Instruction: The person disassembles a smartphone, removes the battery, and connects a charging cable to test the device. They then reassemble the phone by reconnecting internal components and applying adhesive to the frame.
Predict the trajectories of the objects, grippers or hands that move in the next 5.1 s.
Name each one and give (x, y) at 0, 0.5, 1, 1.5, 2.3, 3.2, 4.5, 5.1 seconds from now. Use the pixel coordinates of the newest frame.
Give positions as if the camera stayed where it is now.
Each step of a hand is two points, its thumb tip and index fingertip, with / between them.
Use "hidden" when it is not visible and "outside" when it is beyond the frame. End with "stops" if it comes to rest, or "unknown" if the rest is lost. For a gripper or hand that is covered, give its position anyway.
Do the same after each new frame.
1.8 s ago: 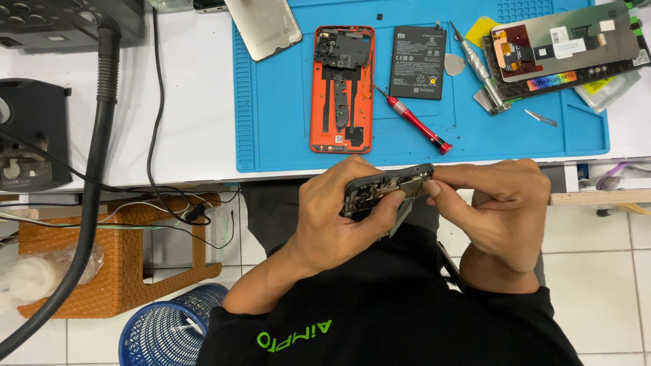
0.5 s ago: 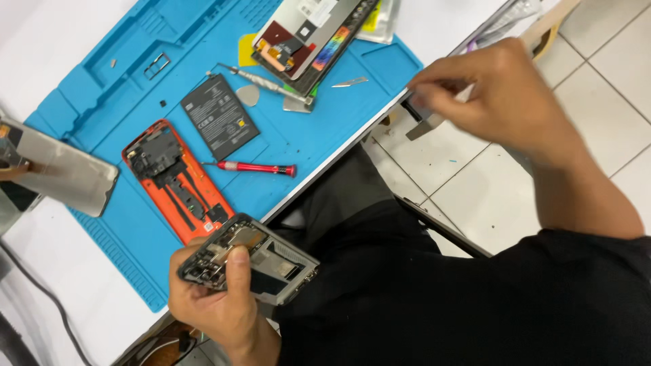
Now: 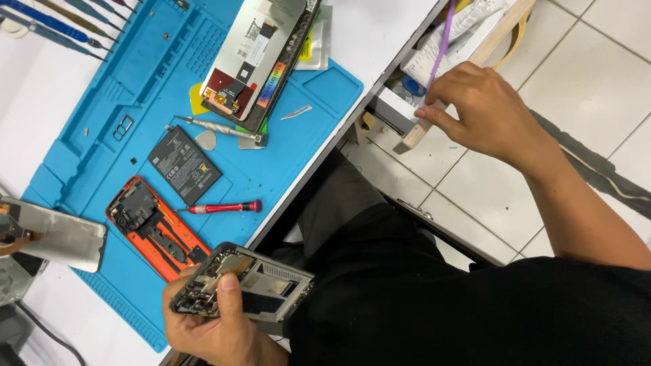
grey smartphone midframe: (244, 284) (251, 275) (246, 276) (239, 279) (236, 286) (194, 337) (186, 337) (214, 330)
yellow glue tube: hidden hidden hidden hidden (578, 11) (192, 282) (163, 298) (199, 282)
white tool drawer: (458, 63) (472, 92) (492, 105) (492, 105) (458, 96) hidden hidden hidden
small blue glue cap with pin: hidden hidden hidden hidden hidden hidden (305, 85) (320, 105)
left hand: (227, 276)/(213, 285) (231, 268)/(216, 277) (225, 269)/(207, 273) (222, 273)/(205, 278) (219, 278)/(209, 290) (197, 330)/(191, 315) (173, 332)/(182, 319) (209, 313)/(208, 303)
right hand: (420, 119)/(433, 116) (544, 39)/(545, 35) (503, 66)/(493, 61) (499, 76)/(495, 77) outside (216, 288)/(181, 278) (318, 85)/(337, 84) (209, 265)/(188, 260)

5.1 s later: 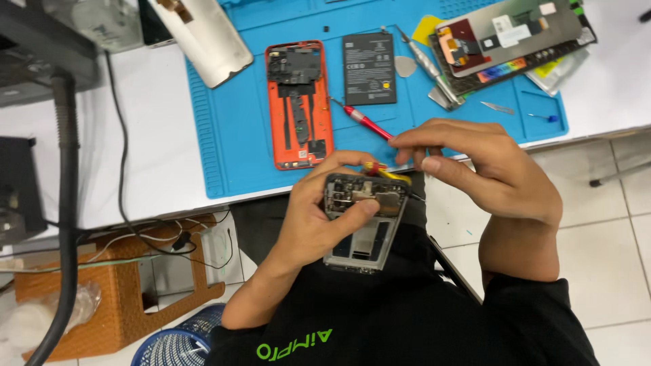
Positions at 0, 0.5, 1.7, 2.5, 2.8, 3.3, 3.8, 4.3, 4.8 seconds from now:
grey smartphone midframe: (364, 221) (351, 212) (317, 201) (305, 216) (309, 206) (313, 173) (335, 151) (340, 153) (340, 154)
yellow glue tube: (389, 174) (373, 151) (400, 224) (368, 242) (397, 206) (404, 169) (340, 203) stops
left hand: (377, 205)/(375, 196) (362, 189)/(366, 152) (309, 170)/(282, 124) (300, 196)/(317, 166) (302, 181)/(323, 155) (279, 128)/(342, 105) (305, 95)/(365, 101) (313, 94)/(371, 101) (313, 95)/(373, 103)
right hand: (427, 167)/(396, 149) (391, 193)/(355, 150) (410, 223)/(398, 223) (372, 246)/(365, 243) (408, 209)/(392, 204) (409, 176)/(400, 160) (339, 209)/(342, 197) stops

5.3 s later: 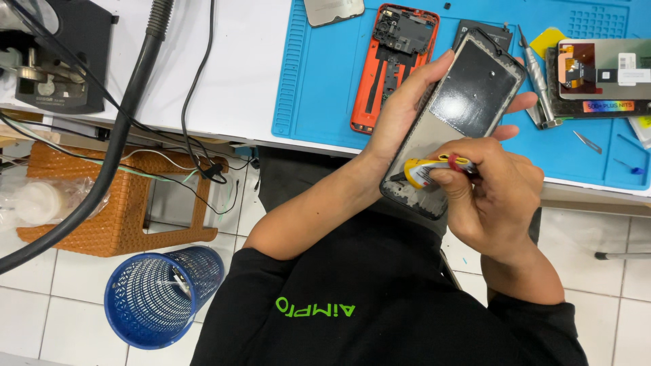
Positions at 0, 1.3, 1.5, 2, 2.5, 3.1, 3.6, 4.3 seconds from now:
grey smartphone midframe: (453, 124) (454, 128) (453, 130) (453, 138) (455, 141) (456, 142) (452, 145) (454, 154)
yellow glue tube: (435, 170) (463, 139) (469, 132) (480, 126) (472, 137) (487, 123) (504, 108) (532, 92)
left hand: (451, 57)/(515, 79) (453, 69)/(473, 83) (450, 73)/(464, 82) (457, 78)/(471, 99) (460, 81)/(485, 94) (461, 82)/(484, 95) (461, 87)/(492, 99) (462, 97)/(488, 99)
right hand: (441, 172)/(440, 166) (473, 137)/(471, 138) (474, 130)/(477, 130) (487, 123)/(488, 124) (479, 136)/(481, 133) (493, 120)/(496, 122) (511, 106)/(511, 111) (541, 89)/(541, 100)

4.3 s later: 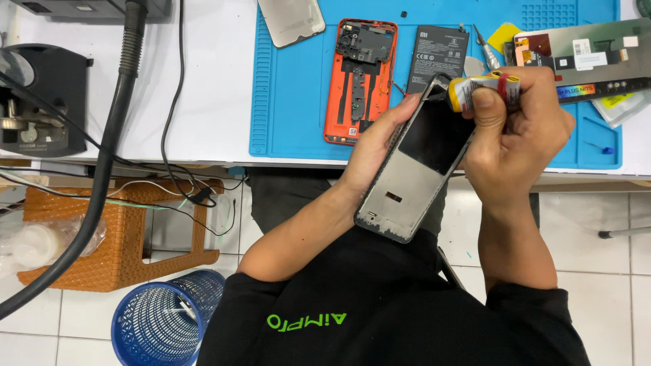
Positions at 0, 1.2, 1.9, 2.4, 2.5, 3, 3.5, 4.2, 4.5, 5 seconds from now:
grey smartphone midframe: (419, 158) (417, 163) (408, 161) (413, 165) (413, 165) (413, 165) (410, 166) (418, 164) (413, 143) (399, 119)
yellow glue tube: (481, 91) (491, 92) (503, 116) (517, 132) (520, 130) (536, 129) (524, 130) (489, 145) (558, 169) (417, 195)
left hand: (419, 103)/(443, 102) (417, 105)/(443, 114) (406, 104)/(461, 112) (407, 110)/(460, 106) (407, 108)/(462, 104) (406, 110)/(461, 105) (403, 108)/(464, 109) (407, 117)/(432, 120) (393, 101)/(418, 97) (367, 71)/(388, 54)
right hand: (487, 89)/(492, 98) (498, 90)/(509, 94) (503, 117)/(512, 116) (523, 130)/(528, 133) (526, 130)/(532, 132) (541, 128)/(550, 129) (530, 129)/(541, 133) (494, 141)/(504, 146) (554, 173)/(553, 175) (418, 195)/(417, 190)

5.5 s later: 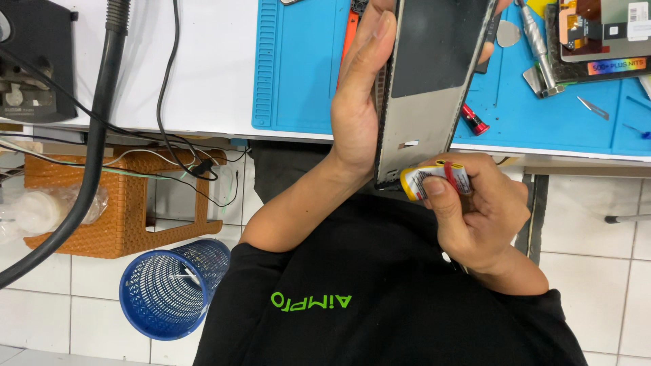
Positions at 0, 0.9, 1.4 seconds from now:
yellow glue tube: (433, 180) (442, 173) (455, 166)
left hand: (393, 31)/(420, 2) (385, 35)/outside (382, 24)/(419, 0)
right hand: (435, 181)/(434, 173) (442, 174)/(445, 170) (458, 166)/(461, 169)

